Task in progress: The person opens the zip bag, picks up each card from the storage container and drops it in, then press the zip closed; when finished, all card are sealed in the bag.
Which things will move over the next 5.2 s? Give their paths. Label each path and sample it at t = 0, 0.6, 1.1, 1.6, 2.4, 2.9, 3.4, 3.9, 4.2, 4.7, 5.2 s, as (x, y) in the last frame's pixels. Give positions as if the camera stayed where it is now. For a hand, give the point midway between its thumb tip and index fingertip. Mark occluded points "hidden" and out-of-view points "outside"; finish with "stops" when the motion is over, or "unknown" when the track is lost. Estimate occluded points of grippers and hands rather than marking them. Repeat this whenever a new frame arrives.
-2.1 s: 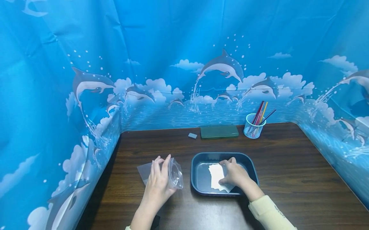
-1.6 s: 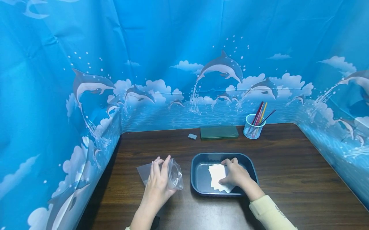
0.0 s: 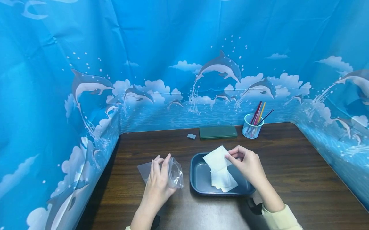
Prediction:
clear plastic zip bag: (163, 173) (165, 172) (167, 171) (169, 172) (172, 173) (173, 174) (164, 173) stops
white paper card: (218, 159) (199, 163) (193, 167) (187, 173) hidden hidden hidden hidden hidden hidden hidden
left hand: (170, 172) (172, 170) (174, 169) (177, 171) (182, 173) (182, 174) (172, 172) stops
right hand: (223, 156) (209, 163) (202, 168) (193, 173) (182, 179) (182, 179) (212, 168) (215, 175) (215, 174) (218, 173) (220, 166)

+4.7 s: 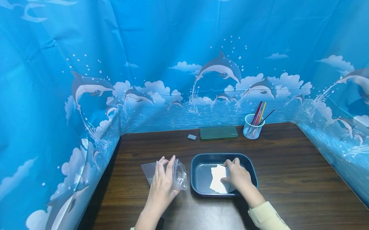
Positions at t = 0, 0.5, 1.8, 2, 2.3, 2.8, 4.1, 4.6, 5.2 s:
white paper card: (227, 176) (220, 177) (200, 163) (196, 167) (190, 171) (183, 175) hidden hidden hidden
right hand: (218, 174) (220, 167) (212, 161) (207, 164) (201, 168) (190, 172) (198, 169) (216, 174) (216, 175)

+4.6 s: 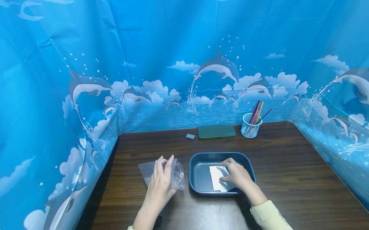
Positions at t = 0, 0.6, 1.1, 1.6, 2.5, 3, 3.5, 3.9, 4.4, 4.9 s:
clear plastic zip bag: (163, 174) (162, 174) (164, 174) (163, 174) (163, 174) (165, 173) (168, 172) (174, 173) stops
white paper card: (223, 178) (223, 177) (224, 177) (224, 177) (209, 165) (198, 166) (191, 171) (187, 176) hidden hidden
left hand: (172, 173) (171, 173) (172, 173) (172, 173) (171, 172) (172, 172) (175, 169) (181, 171) (186, 174) (182, 174)
right hand: (215, 173) (214, 174) (218, 172) (223, 166) (216, 161) (206, 164) (199, 169) (193, 174) (186, 178) (193, 172)

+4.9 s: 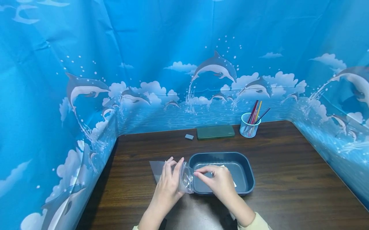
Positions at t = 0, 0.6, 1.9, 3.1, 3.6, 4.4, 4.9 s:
clear plastic zip bag: (172, 176) (160, 176) (160, 176) (160, 176) (163, 174) (166, 174) (171, 175)
white paper card: (223, 177) (222, 179) (226, 179) (219, 167) (202, 164) (185, 172) (182, 177)
left hand: (180, 175) (168, 174) (168, 174) (168, 174) (170, 172) (173, 171) (181, 174)
right hand: (191, 173) (213, 178) (217, 177) (221, 158) (210, 158) (194, 167) (186, 173)

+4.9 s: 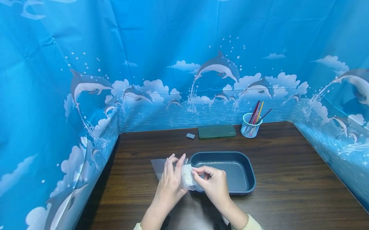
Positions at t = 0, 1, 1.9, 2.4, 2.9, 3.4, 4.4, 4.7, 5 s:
clear plastic zip bag: (174, 173) (176, 170) (201, 180) (202, 181) (202, 181) (202, 180) (192, 177) stops
white paper card: (186, 175) hidden (210, 192) (211, 192) (211, 191) (209, 189) (199, 187) stops
left hand: (183, 172) (183, 167) (190, 160) (197, 164) (196, 164) (196, 165) (175, 163) (174, 162) (171, 162)
right hand: (188, 171) (193, 164) (202, 161) (201, 162) (200, 164) (200, 164) (207, 165) stops

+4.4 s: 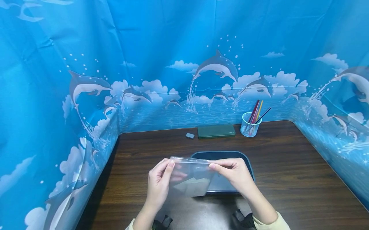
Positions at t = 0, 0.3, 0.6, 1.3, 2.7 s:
clear plastic zip bag: (190, 177) (189, 178) (189, 178) (172, 165) (168, 189)
white paper card: (197, 187) (197, 189) (197, 190) (184, 176) (175, 196)
left hand: (172, 163) (171, 162) (169, 162) (145, 146) (152, 169)
right hand: (205, 165) (205, 165) (205, 164) (192, 189) (184, 207)

